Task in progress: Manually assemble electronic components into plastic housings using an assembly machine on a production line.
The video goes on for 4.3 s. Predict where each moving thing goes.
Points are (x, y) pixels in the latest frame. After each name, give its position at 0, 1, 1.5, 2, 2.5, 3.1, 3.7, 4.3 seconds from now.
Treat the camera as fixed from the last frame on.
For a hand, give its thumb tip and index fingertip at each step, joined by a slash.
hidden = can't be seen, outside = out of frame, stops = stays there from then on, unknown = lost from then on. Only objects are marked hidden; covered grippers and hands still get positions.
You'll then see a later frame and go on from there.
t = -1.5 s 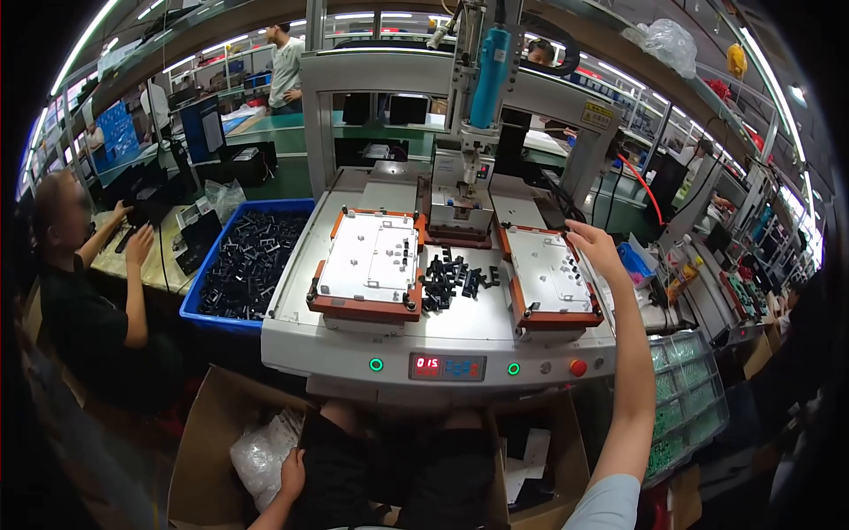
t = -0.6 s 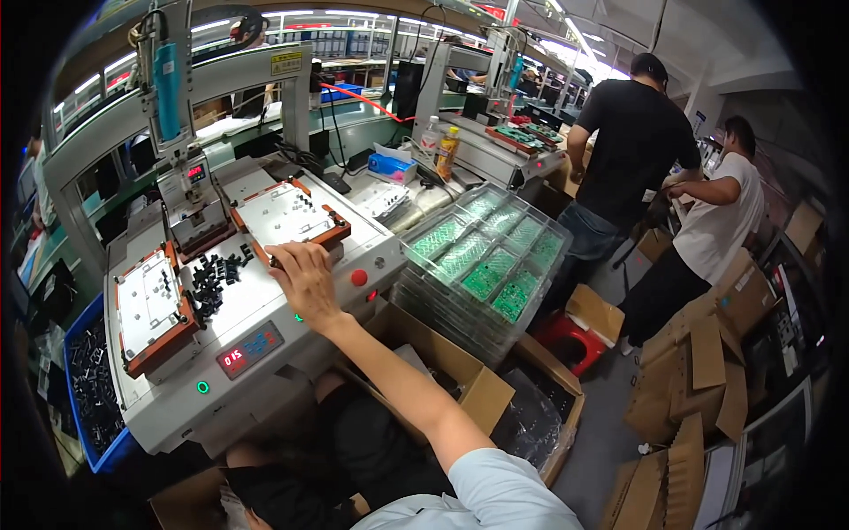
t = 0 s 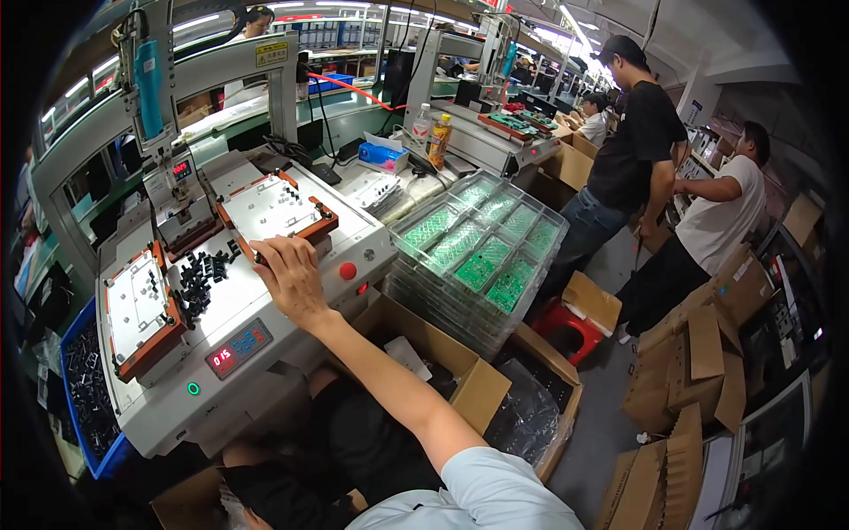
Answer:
left hand: (252, 508)/(242, 503) (258, 507)/(259, 510) (257, 508)/(257, 508) (256, 511)/(257, 511) (262, 504)/(262, 505) (259, 507)/(260, 509) (197, 489)/(188, 462) unknown
right hand: (256, 267)/(257, 241) (269, 263)/(271, 239) (268, 265)/(273, 236) (300, 334)/(300, 304) (305, 331)/(307, 301) stops

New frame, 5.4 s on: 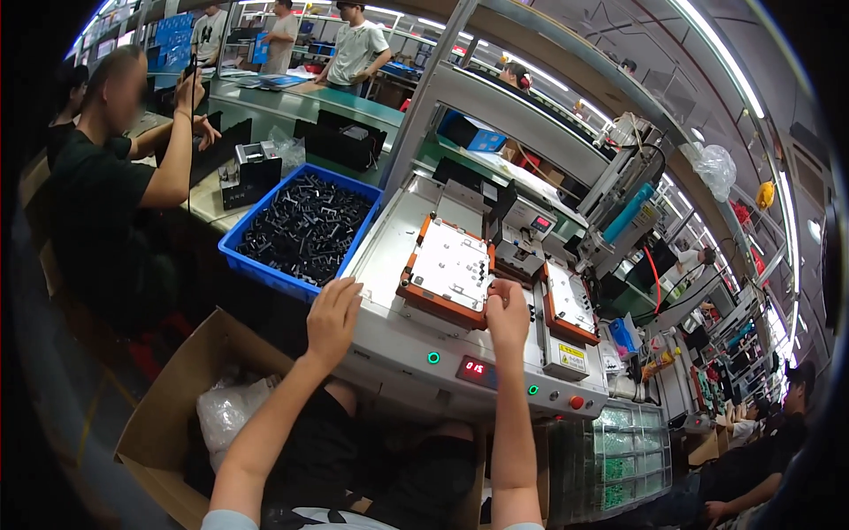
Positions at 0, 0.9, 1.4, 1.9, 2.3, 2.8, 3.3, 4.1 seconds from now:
white plastic housing: (452, 264) (450, 264) (540, 282) (633, 358) (609, 358) hidden hidden hidden
left hand: (356, 300)/(358, 288) (350, 300)/(356, 284) (345, 297)/(351, 281) (335, 293)/(342, 277) (333, 304)/(340, 287) (291, 369)/(283, 342) (275, 410)/(253, 405) (273, 417)/(259, 404)
right hand: (497, 295)/(497, 285) (477, 276)/(484, 290) (569, 308)/(546, 305) (633, 368)/(626, 371) (602, 363)/(597, 368) (595, 453)/(596, 444) (446, 475)/(443, 471) (445, 479)/(444, 474)

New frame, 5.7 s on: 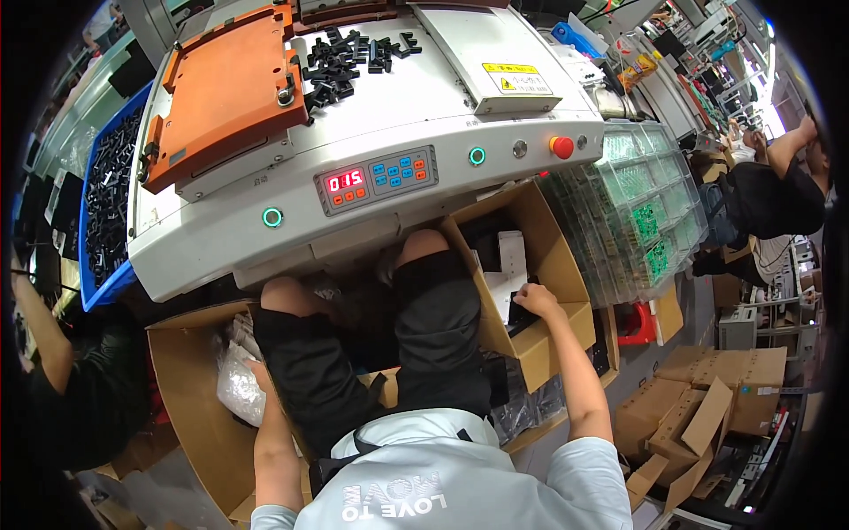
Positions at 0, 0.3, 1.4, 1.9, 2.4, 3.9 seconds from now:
white plastic housing: hidden hidden (391, 410) (406, 415) (397, 381) (398, 347)
small black plastic part: hidden hidden hidden hidden (363, 63) (422, 313)
left hand: (270, 358)/(247, 362) (266, 372)/(256, 369) (369, 414)/(374, 376) (383, 425)/(388, 384) (365, 392)/(366, 353) (307, 358)/(337, 312)
right hand: (517, 303)/(524, 300) (526, 299)/(535, 296) (330, 96)/(325, 69) (332, 115)/(329, 98) (361, 68)/(355, 52) (434, 319)/(431, 313)

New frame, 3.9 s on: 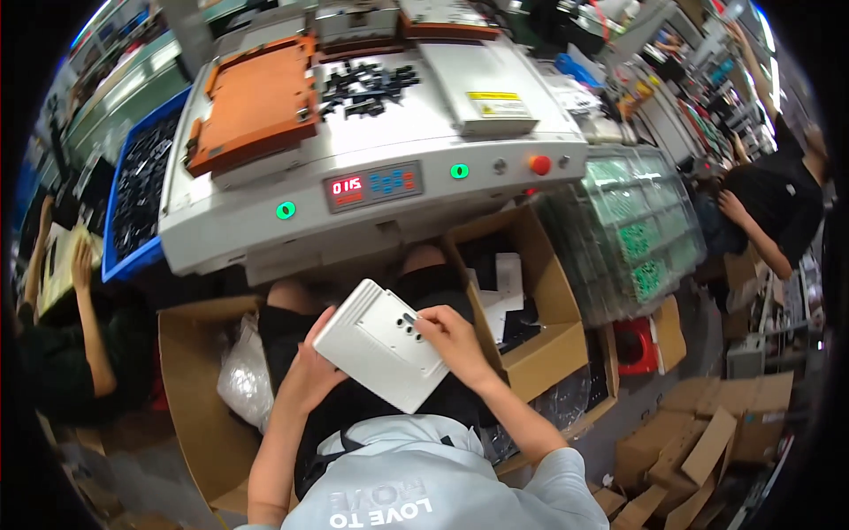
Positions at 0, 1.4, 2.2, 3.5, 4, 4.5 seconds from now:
white plastic housing: (383, 346) (365, 342) (377, 329) (368, 362) (335, 316) (254, 82)
small black plastic part: (410, 319) (400, 336) hidden hidden hidden hidden
thin white cover panel: (496, 310) (494, 310) (395, 305) hidden hidden hidden
left hand: (299, 344)/(333, 311) (350, 360)/(339, 327) (367, 346)/(357, 313) (321, 321)/(366, 328) (323, 349)/(330, 313) (185, 120)/(157, 89)
right hand: (420, 325)/(419, 320) (496, 313)/(505, 309) (425, 327)/(413, 305) (424, 372)/(399, 356) (397, 299)/(380, 290) (343, 26)/(324, 48)

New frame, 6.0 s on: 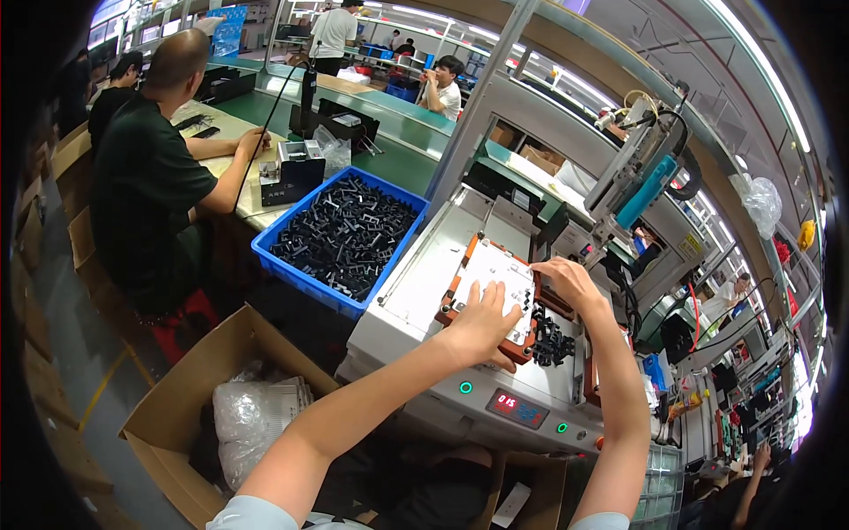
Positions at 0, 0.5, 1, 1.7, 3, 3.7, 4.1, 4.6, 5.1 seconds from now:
white plastic housing: (617, 362) (617, 362) (617, 362) (617, 362) (617, 362) (617, 362) (617, 362) (619, 359) (661, 357)
white plastic housing: (497, 289) (495, 287) (496, 287) (497, 286) (507, 265) stops
left hand: (509, 369)/(515, 305) (507, 365)/(514, 304) (508, 367)/(514, 305) (505, 360)/(513, 302) (416, 374)/(428, 351) (409, 373)/(420, 349) (406, 376)/(416, 350) (408, 375)/(416, 348) (404, 369)/(415, 344)
right hand: (552, 274)/(536, 267) (540, 271)/(535, 266) (542, 271)/(535, 266) (521, 346)/(532, 342) (431, 397)/(462, 384) (634, 386)/(630, 387) (619, 325)/(620, 328) (615, 348)/(617, 365) (662, 344)/(647, 347)

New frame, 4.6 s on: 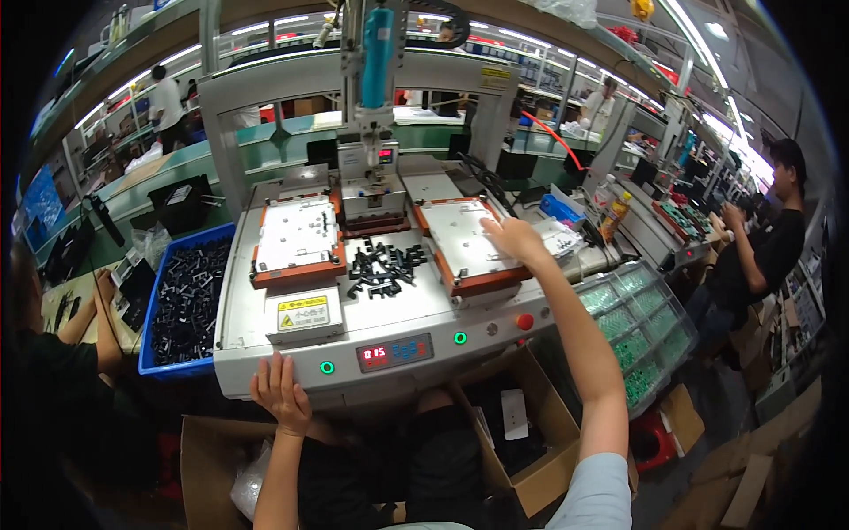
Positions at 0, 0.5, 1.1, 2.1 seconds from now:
white plastic housing: (468, 237) (501, 208) (552, 237) hidden
left hand: (296, 386)/(285, 359) (291, 384)/(281, 357) (287, 397)/(274, 370) (301, 476)/(287, 480)
right hand: (482, 223)/(501, 234) (526, 187)/(514, 200) (563, 236)/(556, 246) (455, 448)/(449, 444)

